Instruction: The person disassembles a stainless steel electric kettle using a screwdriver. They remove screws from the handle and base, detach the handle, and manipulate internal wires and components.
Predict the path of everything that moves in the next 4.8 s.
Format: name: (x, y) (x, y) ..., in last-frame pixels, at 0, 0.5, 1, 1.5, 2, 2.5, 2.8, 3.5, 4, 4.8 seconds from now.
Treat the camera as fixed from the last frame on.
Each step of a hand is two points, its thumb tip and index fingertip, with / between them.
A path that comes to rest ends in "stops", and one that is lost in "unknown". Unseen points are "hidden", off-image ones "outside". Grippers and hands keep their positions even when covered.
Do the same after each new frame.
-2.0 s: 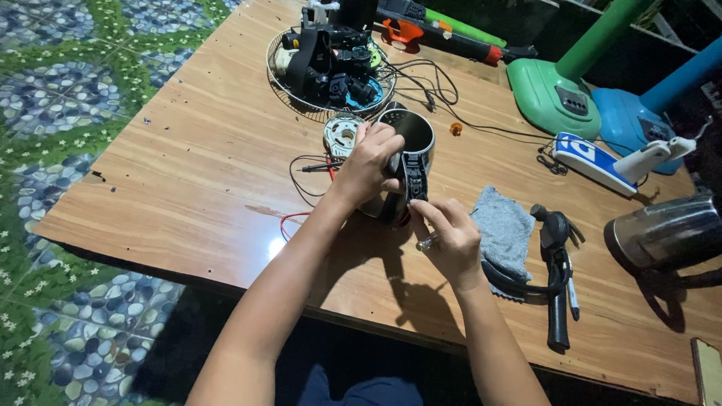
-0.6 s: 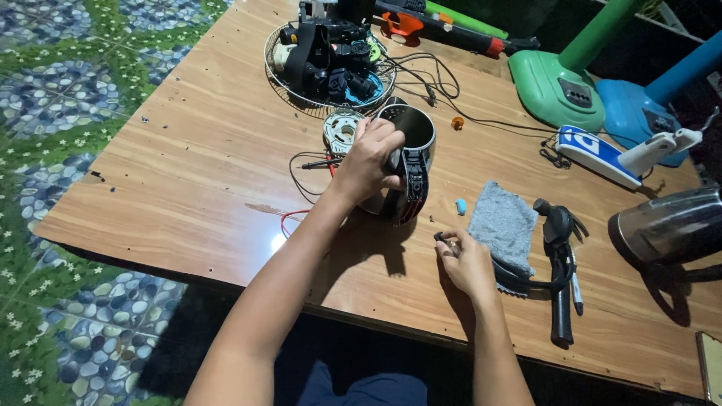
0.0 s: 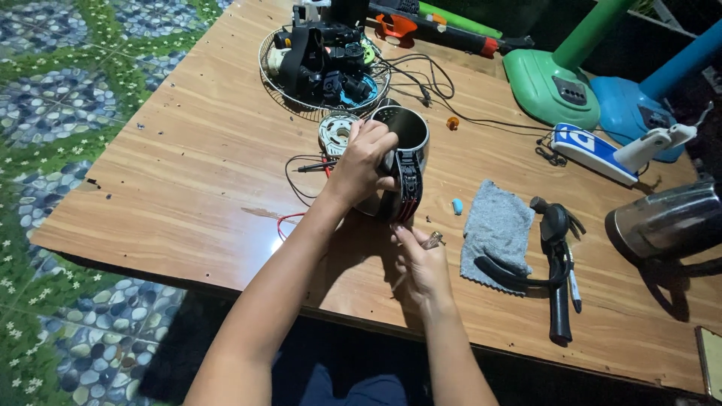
stainless steel kettle with open black handle: (395, 162) (396, 163) (397, 162) (394, 162) (397, 164) (396, 162) (395, 162) (396, 165) (403, 175) (402, 178)
clear-handled screwdriver: (422, 251) (419, 256) (422, 256) (430, 235) (464, 244) (462, 228) (478, 219) (462, 189) (467, 231) (460, 249)
black kettle switch with red wires: (412, 180) (410, 182) (412, 181) (410, 180) (414, 180) (413, 178) (412, 177) (414, 182) (425, 214) (421, 214)
left hand: (408, 194)/(388, 153) (407, 195)/(390, 153) (412, 193)/(392, 153) (409, 196)/(390, 153) (413, 197)/(392, 154) (408, 196)/(391, 154) (411, 193)/(390, 153) (412, 193)/(393, 153) (429, 213)/(396, 189) (412, 198)/(393, 188)
right hand: (395, 227)/(394, 227) (398, 222)/(396, 229) (407, 216)/(402, 228) (406, 220)/(401, 229) (446, 246)/(451, 248) (446, 232)/(450, 231) (459, 219)/(463, 223) (461, 196)/(469, 187) (464, 238)/(473, 225) (459, 255)/(467, 246)

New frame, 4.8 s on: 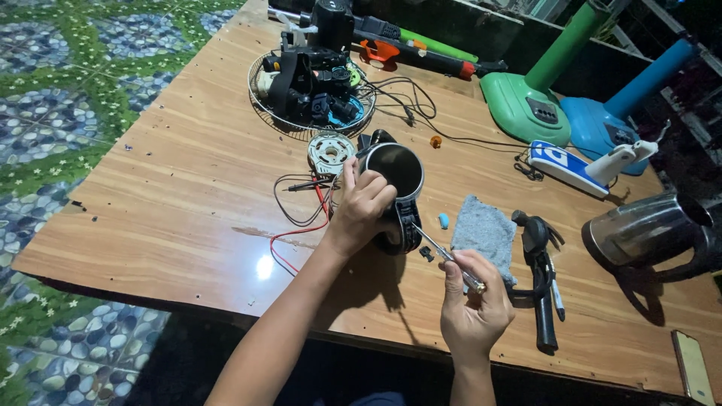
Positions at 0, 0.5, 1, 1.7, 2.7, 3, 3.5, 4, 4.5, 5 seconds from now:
stainless steel kettle with open black handle: (391, 194) (379, 189) stops
clear-handled screwdriver: (450, 261) (439, 258) (439, 254) (468, 247) (400, 206) (402, 205) (407, 200) (403, 201) (411, 198) (410, 197)
black kettle switch with red wires: (411, 228) (395, 217) (392, 207) (389, 210) (388, 206) (388, 206) (391, 206) (394, 206) stops
left hand: (401, 213)/(384, 203) (391, 210)/(369, 193) (383, 217)/(370, 182) (367, 203)/(363, 186) (386, 210)/(368, 182) (383, 207)/(367, 181) (392, 208)/(371, 182) (395, 216)/(371, 182) stops
right hand: (449, 266)/(456, 257) (438, 266)/(445, 258) (438, 264)/(446, 254) (455, 237)/(448, 237) (397, 208)/(389, 197) (388, 203)/(388, 195) (390, 200)/(389, 194) (391, 200)/(388, 195) (406, 201)/(395, 193) (415, 200)/(401, 192)

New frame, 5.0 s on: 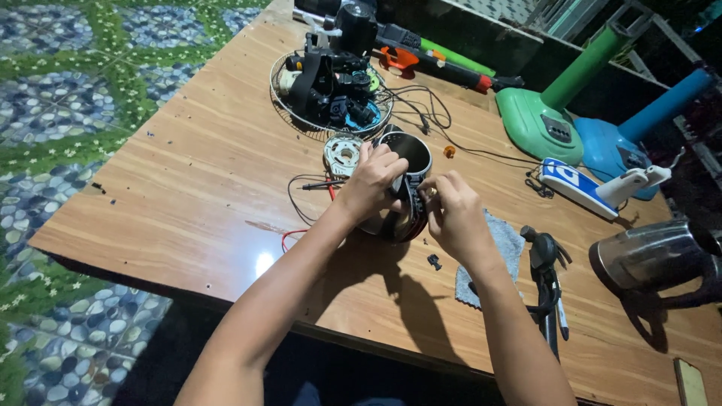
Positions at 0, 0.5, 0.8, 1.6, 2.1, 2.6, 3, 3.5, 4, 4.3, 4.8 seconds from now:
stainless steel kettle with open black handle: (399, 185) (399, 185) (400, 184) (400, 184) (401, 183) (401, 184) (403, 184) (404, 182) (404, 179) (393, 174) (344, 113)
clear-handled screwdriver: (430, 193) (429, 192) (442, 220) (443, 233) (443, 228) (445, 230) (449, 237) (448, 279) (479, 282) (490, 288) (442, 300)
black kettle switch with red wires: (416, 202) (416, 200) (417, 199) (421, 201) (422, 201) (423, 202) (426, 204) (435, 241) (464, 258) (461, 274) (368, 236)
left hand: (413, 215)/(396, 176) (405, 211)/(398, 176) (403, 209)/(396, 174) (412, 210)/(397, 173) (410, 209)/(398, 174) (414, 206)/(399, 175) (412, 207)/(400, 176) (410, 209)/(399, 176) (408, 199)/(403, 169) (399, 169)/(396, 156) (347, 99)/(331, 129)
right hand: (435, 197)/(422, 187) (433, 196)/(424, 187) (421, 210)/(428, 212) (425, 216)/(424, 219) (430, 214)/(430, 218) (431, 215)/(431, 220) (433, 220)/(434, 225) (442, 261)/(443, 264) (462, 275)/(463, 267) (472, 276)/(474, 267) (428, 294)/(428, 291)

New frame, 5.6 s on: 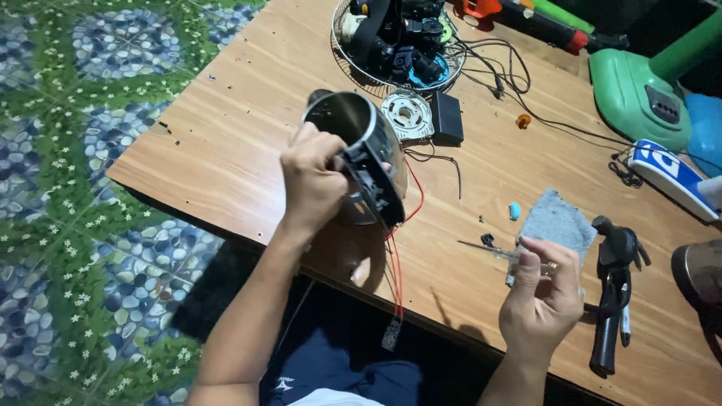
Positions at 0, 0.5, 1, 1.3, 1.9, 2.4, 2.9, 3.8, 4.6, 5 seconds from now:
clear-handled screwdriver: (510, 256) (429, 204) (424, 209) (418, 203) (424, 201) (424, 198) (427, 201) (423, 205) (425, 207) (429, 206)
black kettle switch with red wires: (391, 334) (370, 339) (364, 344) (362, 337) stops
left hand: (335, 152)/(339, 165) (362, 151)/(348, 150) (343, 148)/(343, 153) (358, 150)/(358, 156) (377, 162)/(358, 149) (367, 154)/(354, 156) (356, 152)/(353, 161) (365, 161)/(352, 174) (366, 161)/(353, 173) (368, 161)/(357, 170)
right hand: (529, 250)/(522, 240) (446, 221)/(448, 206) (432, 223)/(438, 204) (426, 218)/(430, 202) (436, 214)/(439, 201) (436, 214)/(441, 200) (436, 210)/(448, 202) (418, 213)/(433, 209) (423, 214)/(428, 210) (426, 214)/(432, 208)

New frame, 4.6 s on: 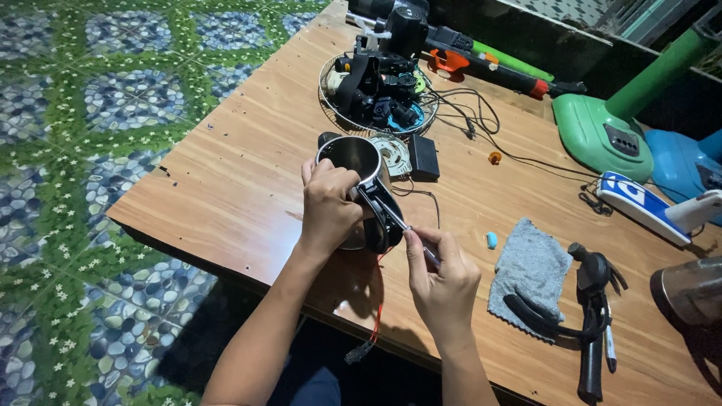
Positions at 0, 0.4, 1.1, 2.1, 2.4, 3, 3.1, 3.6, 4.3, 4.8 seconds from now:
stainless steel kettle with open black handle: (359, 193) (362, 193) (382, 197) (370, 196) (370, 194) (367, 197) (367, 196) (372, 197) (393, 205) (395, 204)
clear-handled screwdriver: (410, 232) (413, 231) (441, 215) (426, 207) (425, 206) (421, 214) (420, 215) (426, 212) (449, 242) (446, 249)
black kettle switch with red wires: (358, 353) (359, 355) (368, 364) (366, 365) (366, 365) (366, 366) (367, 368) (366, 367) (377, 368) (384, 358)
left hand: (358, 194)/(346, 205) (360, 194)/(350, 202) (389, 199)/(383, 192) (370, 188)/(363, 182) (370, 184)/(363, 180) (367, 187)/(364, 182) (369, 190)/(364, 185) (378, 196)/(372, 189) (402, 215)/(404, 207) (393, 214)/(393, 221)
right hand: (408, 238)/(413, 235) (411, 238)/(416, 233) (438, 213)/(440, 212) (414, 198)/(414, 199) (412, 197)/(414, 204) (404, 202)/(410, 201) (404, 204)/(409, 204) (412, 208)/(420, 208) (448, 248)/(446, 244) (449, 249)/(448, 259)

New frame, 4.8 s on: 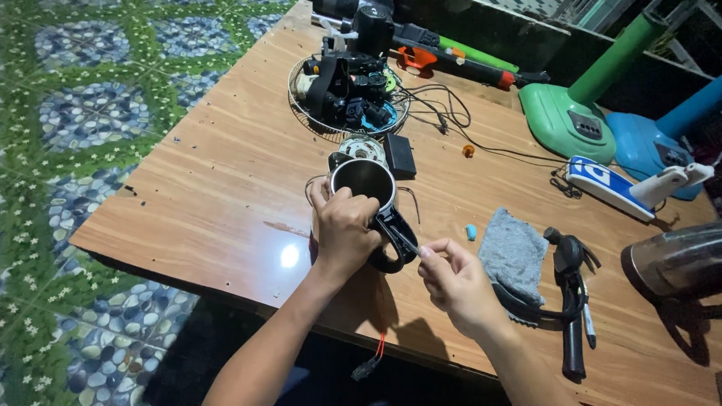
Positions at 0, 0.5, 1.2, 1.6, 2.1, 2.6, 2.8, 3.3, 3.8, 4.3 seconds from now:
black kettle switch with red wires: (364, 369) (365, 368) (366, 366) (370, 361) (369, 363) (376, 366) (379, 370) (380, 370) stops
left hand: (363, 221)/(364, 228) (362, 222)/(365, 227) (360, 224)/(365, 226) (364, 216)/(368, 222) (368, 212)/(367, 226) (362, 220)/(367, 226) (363, 219)/(368, 225) (364, 213)/(369, 223) (364, 214)/(368, 223) (378, 215)/(374, 216)
right hand: (422, 251)/(422, 261) (417, 255)/(416, 255) (415, 259)/(416, 255) (417, 261)/(409, 245) (423, 246)/(424, 256) (416, 258)/(421, 260) (414, 256)/(414, 252) (420, 255)/(415, 246) (422, 251)/(413, 250) (427, 249)/(419, 242)

